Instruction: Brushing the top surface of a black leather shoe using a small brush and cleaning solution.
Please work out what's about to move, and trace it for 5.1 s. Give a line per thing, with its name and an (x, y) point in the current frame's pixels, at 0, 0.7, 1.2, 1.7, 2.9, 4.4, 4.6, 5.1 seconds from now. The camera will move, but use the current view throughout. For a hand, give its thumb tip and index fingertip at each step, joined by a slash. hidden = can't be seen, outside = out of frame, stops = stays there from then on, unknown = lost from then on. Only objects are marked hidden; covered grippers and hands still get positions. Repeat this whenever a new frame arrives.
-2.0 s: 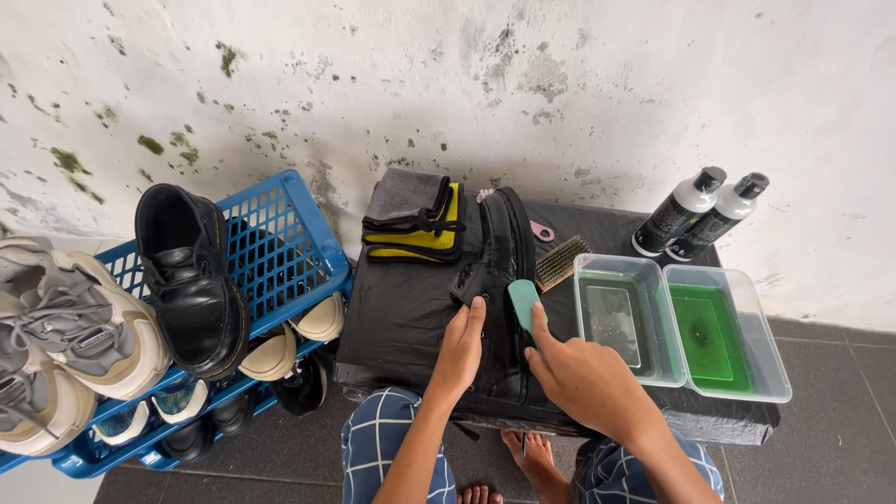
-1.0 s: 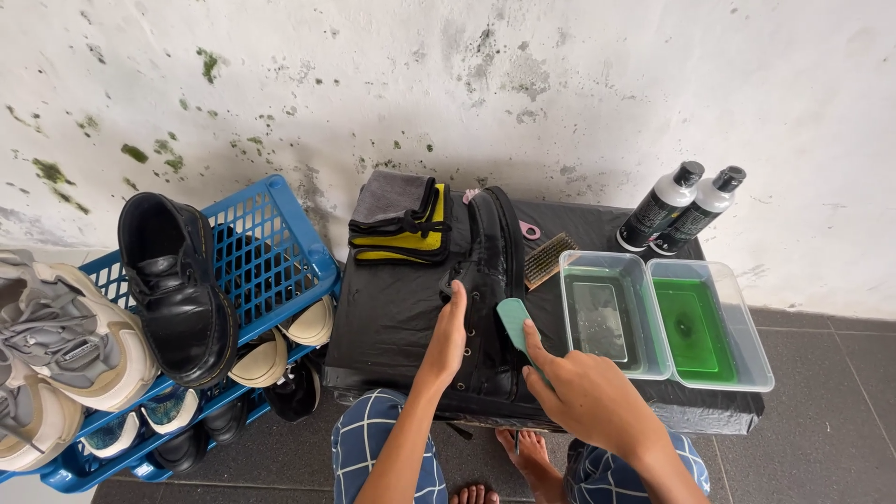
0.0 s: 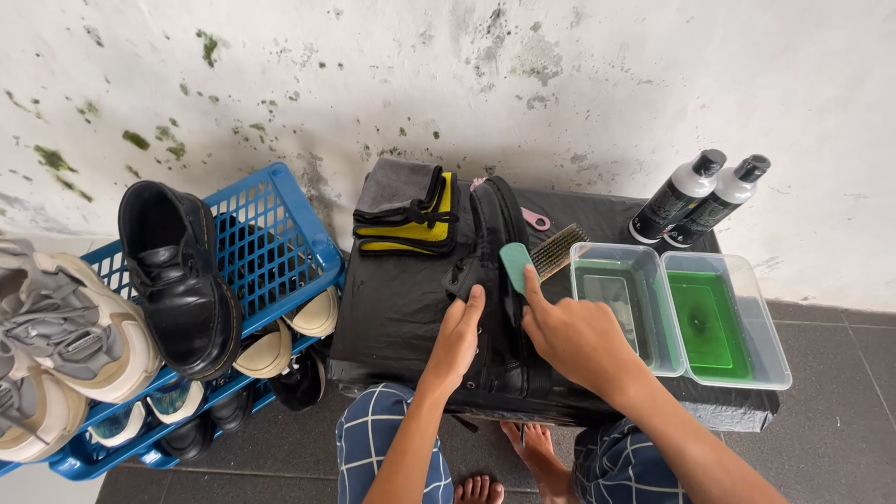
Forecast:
small teal scrub brush: (519, 272) (534, 256) (532, 238) (517, 274) (521, 249) (518, 249) (523, 311) (519, 265)
left hand: (474, 297)/(493, 300) (466, 301)/(485, 306) (452, 285)/(462, 320) (453, 288)/(453, 330) (454, 296)/(473, 288) (452, 303)/(459, 294) stops
right hand: (534, 315)/(525, 272) (559, 306)/(540, 256) (556, 257)/(549, 229) (554, 281)/(548, 285) (547, 267)/(539, 250) (544, 268)/(532, 251) (551, 317)/(534, 303) (548, 278)/(535, 261)

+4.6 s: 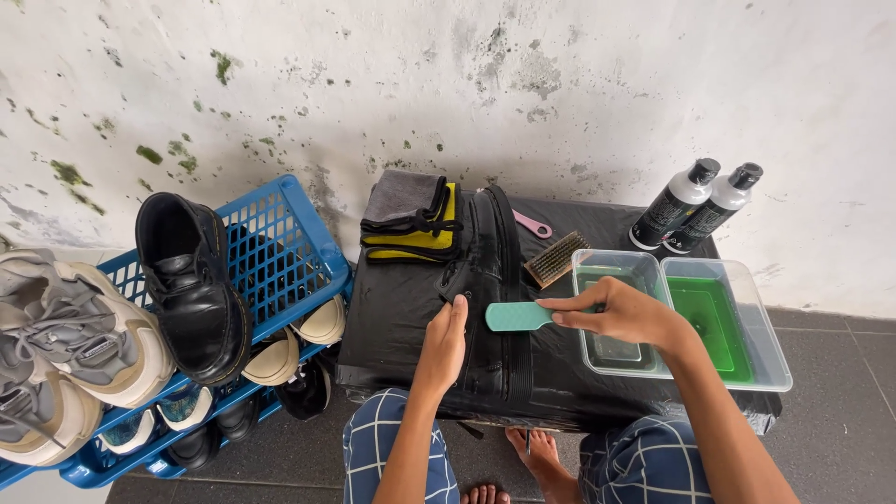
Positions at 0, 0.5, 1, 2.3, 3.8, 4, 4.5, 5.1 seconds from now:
small teal scrub brush: (528, 316) (524, 272) (521, 296) (554, 279) (540, 287) (536, 257) (535, 308) (535, 301)
left hand: (457, 307)/(463, 301) (456, 307)/(463, 303) (456, 308)/(462, 302) (469, 248)/(463, 243) (447, 235)/(481, 235) (445, 234)/(483, 235) (437, 232)/(482, 233) (430, 232)/(480, 233)
right hand: (556, 322)/(539, 308) (552, 284)/(539, 268) (548, 339)/(530, 314) (578, 324)/(559, 299) (555, 280)/(571, 280) (553, 261)/(579, 276) (553, 304)/(572, 317) (552, 299)/(577, 318)

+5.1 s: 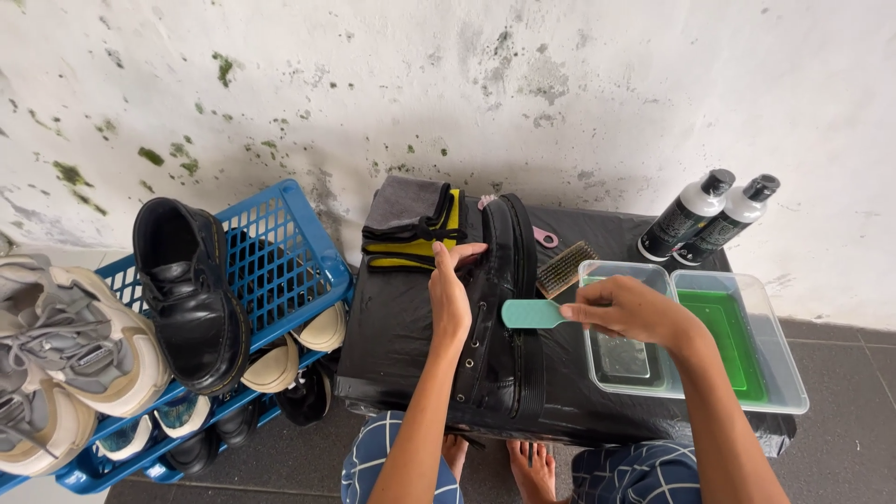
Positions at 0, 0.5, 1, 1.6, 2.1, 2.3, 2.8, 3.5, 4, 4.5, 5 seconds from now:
small teal scrub brush: (542, 314) (551, 264) (542, 346) (551, 362) (568, 276) (548, 263) (546, 274) (543, 277) (517, 279) (516, 319) (522, 294)
right hand: (560, 312)/(585, 332) (574, 270)/(585, 285) (563, 339)/(579, 351) (571, 355)/(592, 370) (587, 260)/(610, 310) (576, 276)/(590, 301) (582, 293)/(573, 288) (569, 293)/(585, 323) (540, 291)/(543, 312) (556, 317)/(536, 325) (565, 297)/(554, 308)

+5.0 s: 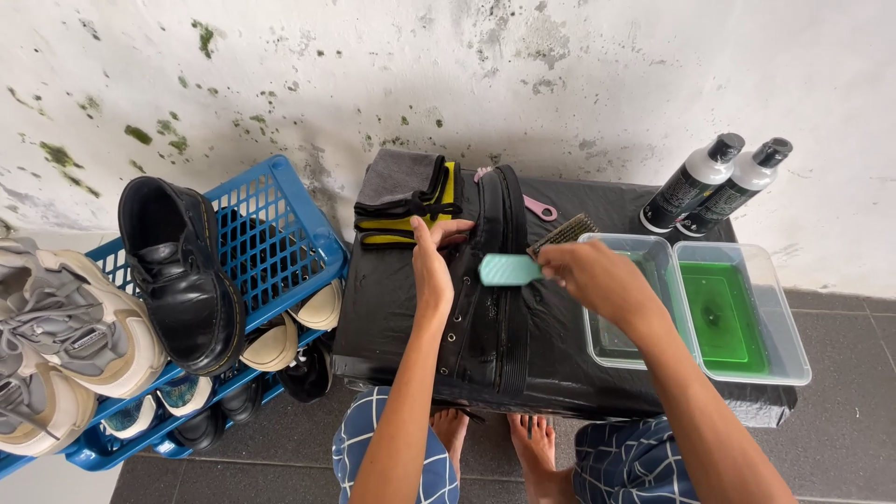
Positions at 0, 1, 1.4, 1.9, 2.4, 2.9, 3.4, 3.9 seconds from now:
small teal scrub brush: (518, 270) (512, 291) (507, 321) (520, 265) (514, 320) (515, 305) (525, 283) (518, 322)
right hand: (561, 273)/(550, 284) (557, 297)/(551, 305) (552, 318)/(547, 330) (566, 266)/(557, 274) (558, 308)/(547, 326) (562, 305)/(554, 316) (563, 282)/(557, 289) (558, 317)/(548, 322)

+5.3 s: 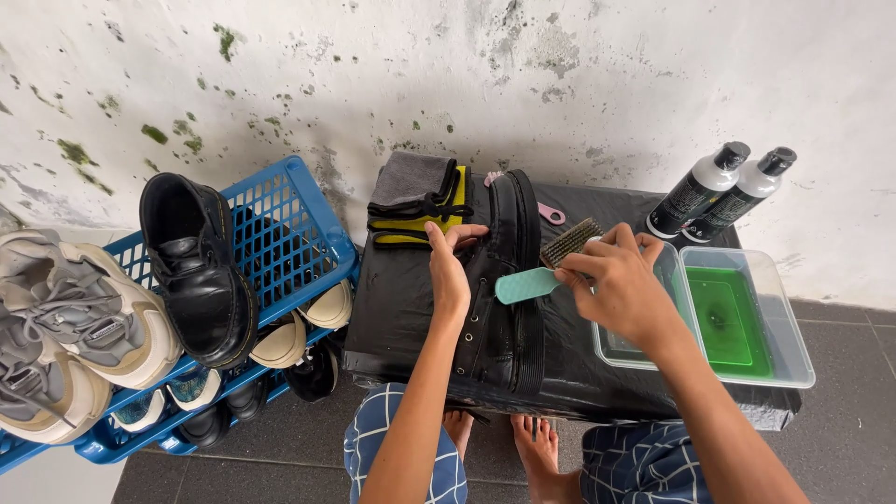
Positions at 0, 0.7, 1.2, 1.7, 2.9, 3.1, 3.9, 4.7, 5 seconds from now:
small teal scrub brush: (535, 283) (527, 347) (534, 335) (540, 296) (515, 306) (507, 324) (513, 356) (525, 298) (527, 263)
right hand: (568, 276)/(576, 290) (555, 333)/(551, 341) (567, 327)/(561, 328) (569, 291)/(572, 294) (541, 299)/(556, 304) (534, 319)/(547, 322) (537, 335)/(549, 349) (551, 299)/(542, 306) (553, 276)/(555, 284)

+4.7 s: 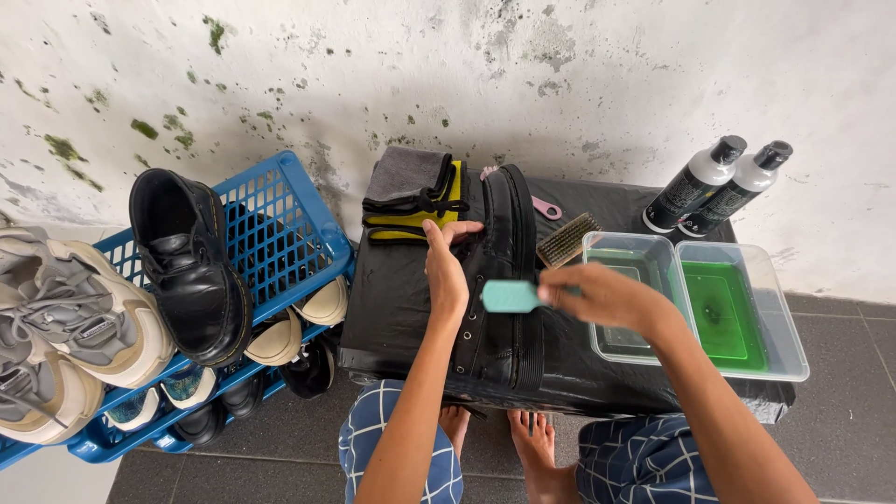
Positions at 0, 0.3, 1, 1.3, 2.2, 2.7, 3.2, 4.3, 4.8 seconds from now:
small teal scrub brush: (519, 295) (521, 260) (532, 241) (508, 320) (493, 325) (499, 290) (500, 323) (499, 336) (503, 373)
left hand: (425, 220)/(480, 224) (427, 220)/(482, 222) (441, 284)/(451, 253) (454, 294)/(439, 291) (408, 283)/(448, 278) (402, 297)/(465, 290) (412, 302)/(471, 293) (393, 309)/(477, 307) (391, 306)/(484, 302)
right hand: (546, 296)/(537, 303) (548, 273)/(550, 281) (562, 282)/(547, 244) (551, 336)/(517, 319) (544, 331)/(498, 321) (552, 314)/(506, 298) (556, 332)/(527, 337) (553, 366)/(534, 370) (543, 388)/(505, 395)

